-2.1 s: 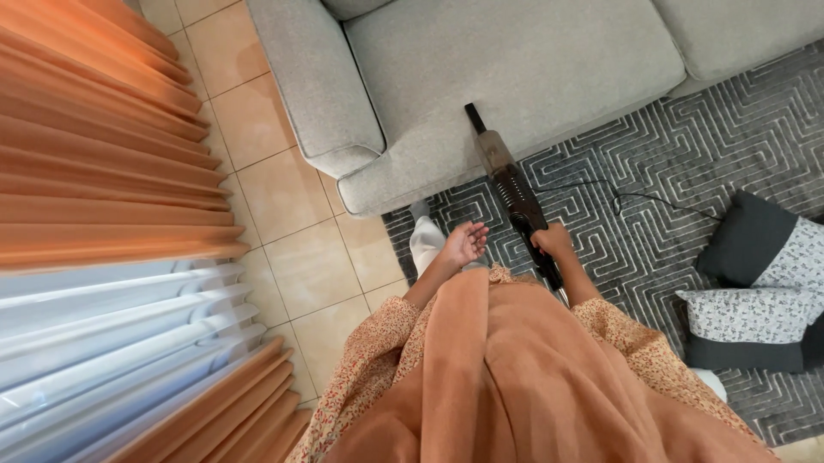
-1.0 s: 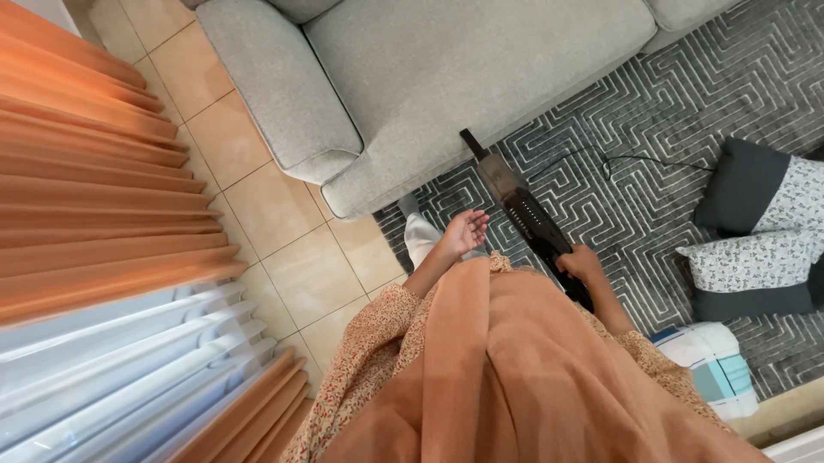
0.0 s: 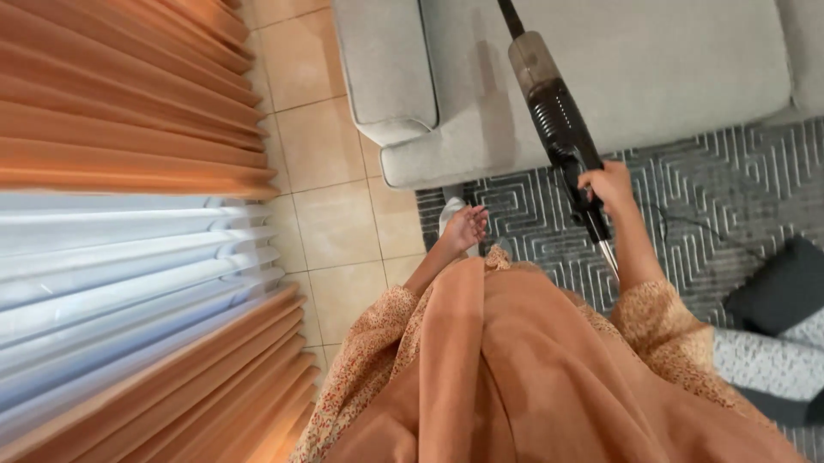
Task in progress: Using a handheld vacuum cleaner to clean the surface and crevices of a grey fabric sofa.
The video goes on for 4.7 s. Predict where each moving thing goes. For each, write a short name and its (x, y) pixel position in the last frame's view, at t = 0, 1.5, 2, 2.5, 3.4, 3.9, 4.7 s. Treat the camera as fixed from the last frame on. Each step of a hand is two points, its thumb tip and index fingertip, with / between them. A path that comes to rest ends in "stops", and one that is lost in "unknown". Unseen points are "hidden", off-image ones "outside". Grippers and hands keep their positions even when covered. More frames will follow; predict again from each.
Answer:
black corded handheld vacuum cleaner: (558, 122) (514, 104) (505, 133) (500, 137) (504, 144) (509, 151) (518, 177)
left hand: (471, 205)/(482, 206) (431, 178)/(440, 180) (435, 172)/(445, 174) (435, 175)/(445, 176) (441, 179)/(453, 179) (448, 187)/(461, 188) (456, 192)/(465, 195)
right hand: (583, 181)/(585, 180) (526, 151)/(530, 156) (514, 176)/(516, 182) (514, 180)/(517, 184) (517, 185)/(521, 190) (521, 195)/(526, 199) (533, 227)/(538, 231)

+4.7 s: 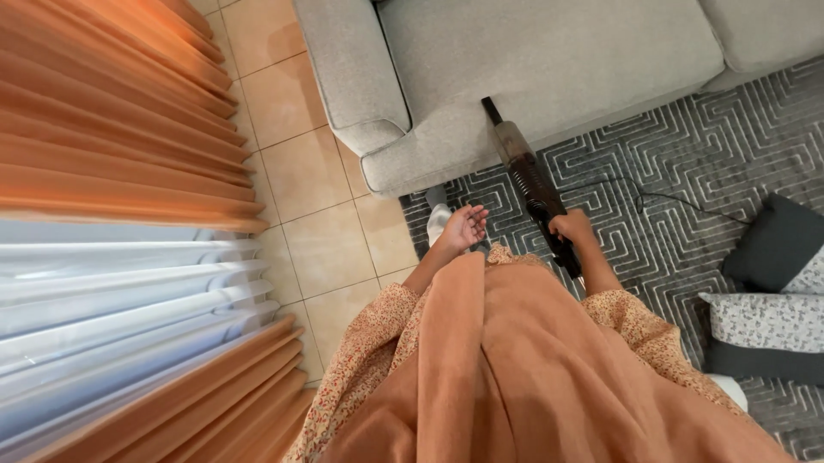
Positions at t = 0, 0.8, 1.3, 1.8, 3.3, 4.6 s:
black corded handheld vacuum cleaner: (532, 183) (541, 213) (546, 229) (552, 238) (509, 57) (508, 102)
left hand: (471, 204)/(481, 206) (477, 213)/(488, 216) (477, 214)/(487, 216) (469, 215)/(480, 218) (431, 172)/(439, 173) (444, 152)/(453, 153)
right hand: (553, 229)/(559, 233) (566, 262)/(569, 264) (573, 281)/(577, 283) (576, 286)/(579, 288) (520, 85)/(534, 60) (518, 133)/(531, 109)

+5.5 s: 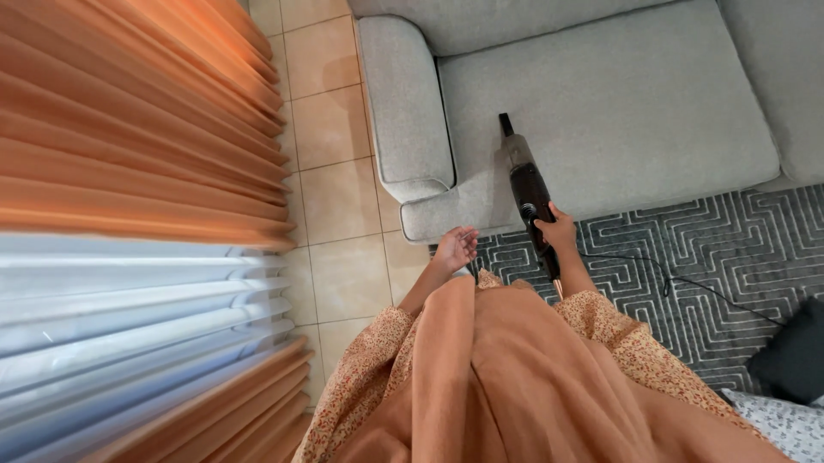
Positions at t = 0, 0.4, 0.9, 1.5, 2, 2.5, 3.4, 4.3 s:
black corded handheld vacuum cleaner: (529, 193) (529, 193) (528, 195) (524, 202) (520, 221) (513, 247) (515, 306) (495, 247)
left hand: (463, 227)/(472, 226) (463, 228)/(471, 229) (462, 228)/(473, 229) (467, 234)/(477, 237) (469, 248)/(477, 250) (459, 267)/(469, 269) (455, 283)/(465, 286) (429, 265)/(437, 266)
right hand: (535, 222)/(551, 200) (536, 221)/(551, 200) (535, 225)/(549, 203) (533, 232)/(547, 210) (528, 249)/(542, 227) (521, 281)/(536, 256) (530, 347)/(540, 347) (510, 284)/(516, 287)

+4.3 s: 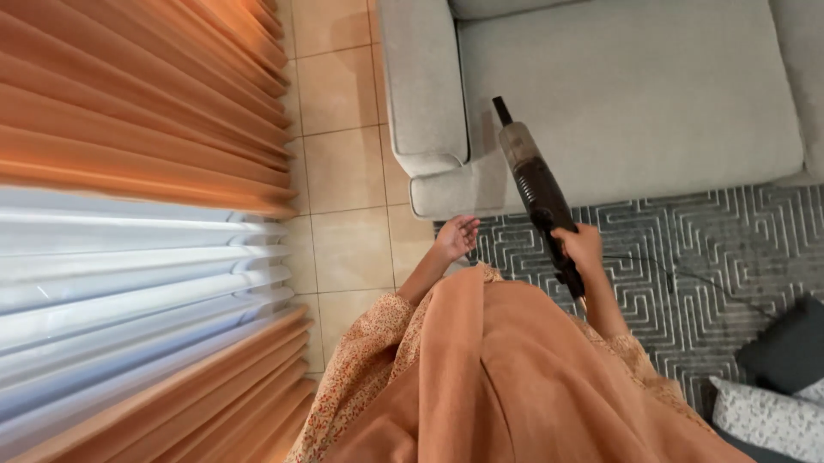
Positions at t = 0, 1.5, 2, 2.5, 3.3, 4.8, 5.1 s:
black corded handheld vacuum cleaner: (541, 193) (556, 133) (552, 148) (549, 156) (541, 180) (541, 222) (544, 233)
left hand: (465, 215)/(473, 216) (469, 195)/(475, 197) (472, 195)/(479, 196) (477, 194)/(485, 194) (488, 206)/(499, 209) (501, 222)/(509, 228) (501, 221)/(509, 226)
right hand: (554, 231)/(559, 235) (554, 160)/(561, 180) (553, 176)/(560, 195) (553, 182)/(559, 202) (544, 207)/(551, 230) (552, 253)/(560, 272) (556, 267)/(564, 285)

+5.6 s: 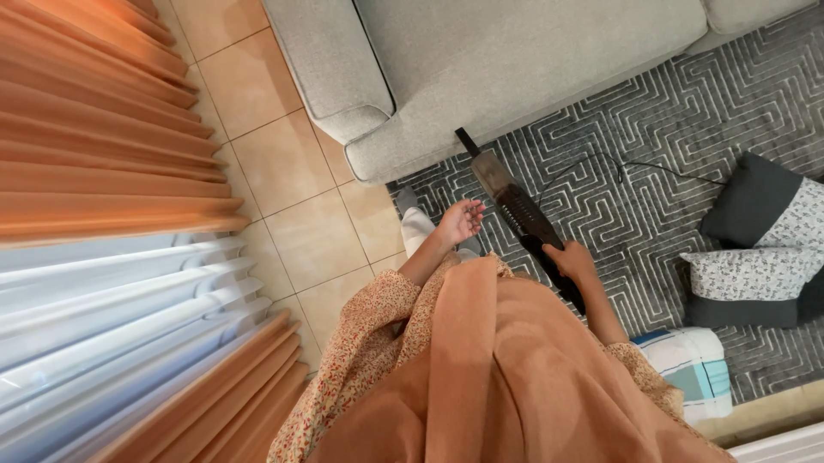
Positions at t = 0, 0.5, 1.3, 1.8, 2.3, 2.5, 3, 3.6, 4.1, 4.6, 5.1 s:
black corded handheld vacuum cleaner: (521, 216) (522, 191) (494, 42) (496, 81) (483, 118) (482, 129) (477, 136) (483, 144) (487, 160) (489, 174) (493, 183)
left hand: (470, 200)/(480, 201) (452, 197)/(462, 198) (430, 195)/(437, 193) (438, 190)/(447, 189) (434, 192)/(445, 190) (428, 192)/(439, 191) (424, 180)/(433, 179) (433, 197)/(443, 195) (434, 204)/(445, 203) (445, 207)/(455, 208) (446, 210)/(456, 211)
right hand: (544, 246)/(558, 262) (554, 221)/(565, 238) (500, 56)/(511, 71) (507, 106)/(517, 123) (494, 147)/(507, 162) (492, 158)/(503, 174) (487, 168)/(503, 152) (493, 168)/(496, 148) (499, 184)/(512, 177) (501, 199)/(511, 208) (506, 213)/(515, 223)

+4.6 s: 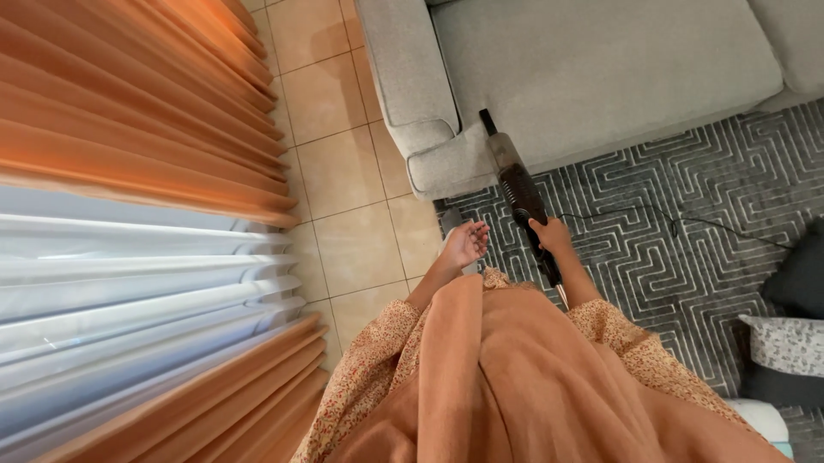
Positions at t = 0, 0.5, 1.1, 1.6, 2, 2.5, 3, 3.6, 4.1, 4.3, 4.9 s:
black corded handheld vacuum cleaner: (520, 193) (523, 202) (533, 220) (541, 238) (535, 246) (558, 265) (507, 110) (498, 70) (496, 112) (491, 118) (489, 130)
left hand: (472, 220)/(482, 222) (473, 223)/(483, 225) (478, 219)/(488, 221) (478, 221)/(488, 225) (472, 218)/(482, 222) (456, 208)/(467, 210) (448, 174)/(457, 174) (438, 182)/(447, 181) (429, 184)/(440, 183) (431, 178)/(442, 179) (436, 175)/(445, 175)
right hand: (530, 219)/(538, 229) (533, 232)/(540, 244) (546, 252)/(557, 264) (554, 267)/(564, 278) (546, 278)/(557, 287) (578, 296)/(589, 311) (521, 140)/(529, 151) (506, 91)/(521, 76) (497, 137)/(514, 143) (492, 142)/(508, 149) (492, 154)/(505, 168)

